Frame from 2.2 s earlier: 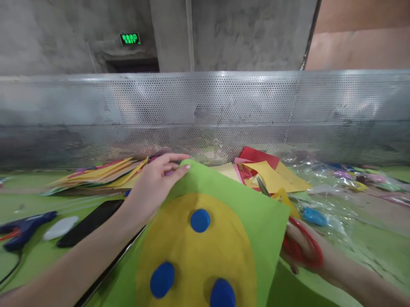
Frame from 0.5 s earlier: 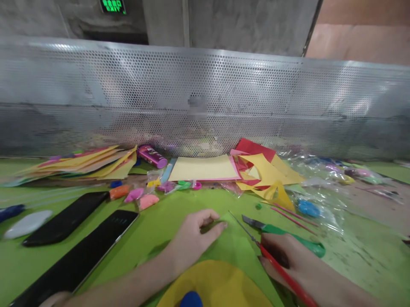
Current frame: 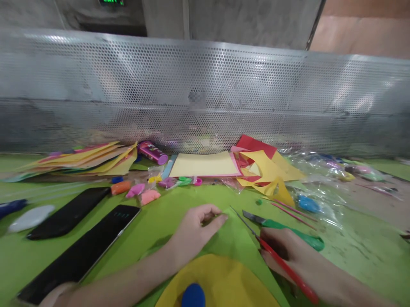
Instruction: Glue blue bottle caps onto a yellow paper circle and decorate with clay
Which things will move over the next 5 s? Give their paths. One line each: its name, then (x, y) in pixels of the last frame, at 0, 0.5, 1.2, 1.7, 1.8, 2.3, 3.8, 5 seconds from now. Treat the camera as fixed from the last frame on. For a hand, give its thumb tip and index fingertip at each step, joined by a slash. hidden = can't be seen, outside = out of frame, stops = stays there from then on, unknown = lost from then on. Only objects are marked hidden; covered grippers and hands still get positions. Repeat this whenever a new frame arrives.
green sheet with yellow circle and blue caps: (211, 286) (214, 289) (213, 290) (213, 288) (213, 288) (212, 290) (204, 303) (180, 289)
red-handled scissors: (265, 246) (265, 247) (265, 248) (266, 244) (266, 244) (268, 244) (281, 254) (270, 203)
left hand: (228, 215)/(225, 225) (227, 215)/(223, 226) (227, 217)/(224, 226) (228, 217)/(221, 231) (229, 218)/(222, 232) (229, 221)/(225, 234) (238, 245)/(230, 257) (166, 204)/(160, 209)
right hand: (256, 250)/(271, 261) (255, 254)/(273, 263) (255, 255)/(271, 265) (260, 250)/(274, 258) (261, 251)/(275, 258) (267, 254)/(276, 257) (293, 261)/(294, 263) (274, 205)/(270, 201)

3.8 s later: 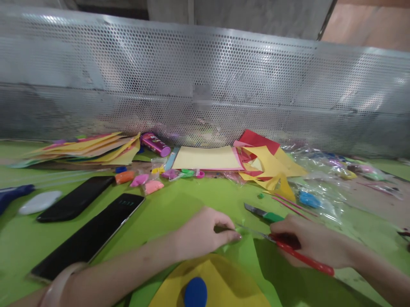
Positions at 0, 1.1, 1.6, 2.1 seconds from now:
green sheet with yellow circle and blue caps: (208, 286) (185, 272) (170, 232) (178, 232)
red-handled scissors: (282, 245) (272, 198) (278, 197) (274, 200)
left hand: (241, 235)/(232, 246) (171, 194)/(165, 198) (139, 165)/(134, 168) (148, 170)/(142, 174)
right hand: (294, 252)/(294, 254) (276, 200)/(272, 196) (265, 214)/(254, 194) (271, 201)/(265, 197)

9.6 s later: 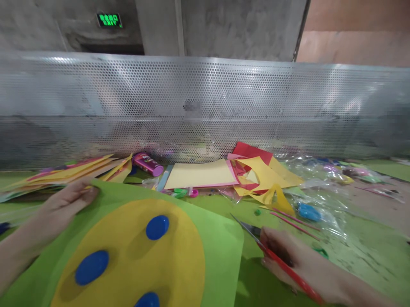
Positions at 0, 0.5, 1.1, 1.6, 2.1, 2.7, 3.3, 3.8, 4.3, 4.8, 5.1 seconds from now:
green sheet with yellow circle and blue caps: hidden (131, 261) (131, 261) (131, 261) (131, 261) (130, 259) (144, 242) (134, 278) outside outside outside
red-handled scissors: (266, 250) (266, 251) (267, 251) (266, 252) (266, 252) (265, 248) (265, 241) (265, 237) (265, 238) (272, 237) (273, 231)
right hand: (259, 255)/(274, 260) (258, 256)/(273, 261) (259, 256)/(274, 261) (259, 255)/(273, 261) (259, 258)/(274, 261) (253, 250)/(272, 257) (252, 246)/(268, 251) (253, 247)/(265, 245) (254, 244)/(263, 242) (257, 240)/(266, 238) (258, 231)/(270, 233)

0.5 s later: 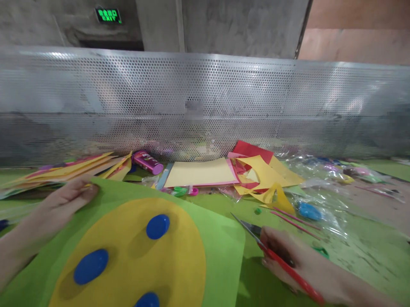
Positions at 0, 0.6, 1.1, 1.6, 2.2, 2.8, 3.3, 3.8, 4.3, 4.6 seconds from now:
green sheet with yellow circle and blue caps: (131, 259) (131, 259) (131, 259) (131, 259) (130, 257) (144, 240) (134, 277) outside outside outside
red-handled scissors: (267, 250) (267, 251) (267, 251) (267, 251) (266, 247) (266, 240) (266, 237) (266, 237) (273, 236) (274, 230)
right hand: (259, 255)/(274, 261) (260, 255)/(275, 261) (260, 254)/(274, 261) (260, 257)/(275, 260) (254, 250)/(273, 257) (253, 246)/(268, 250) (254, 246)/(266, 244) (255, 243)/(264, 241) (258, 239)/(267, 237) (259, 231)/(271, 232)

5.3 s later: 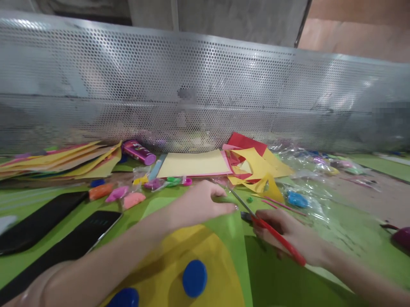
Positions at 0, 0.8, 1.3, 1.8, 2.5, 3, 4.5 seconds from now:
green sheet with yellow circle and blue caps: (173, 277) (172, 283) (170, 284) (167, 288) (162, 294) (161, 294) (191, 278)
red-handled scissors: (261, 223) (261, 229) (260, 229) (264, 230) (266, 231) (265, 231) (262, 229)
right hand: (249, 230)/(264, 237) (248, 232)/(259, 243) (249, 233)/(260, 244) (255, 236)/(269, 244) (255, 238)/(271, 244) (255, 235)/(271, 245) (247, 240)/(261, 245)

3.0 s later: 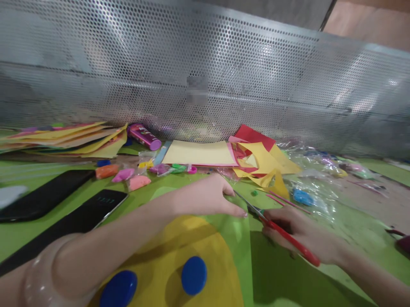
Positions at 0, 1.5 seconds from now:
green sheet with yellow circle and blue caps: (170, 273) (199, 261)
left hand: (244, 217)/(222, 204) (251, 192)/(247, 198)
right hand: (261, 228)/(277, 239) (254, 231)/(267, 238)

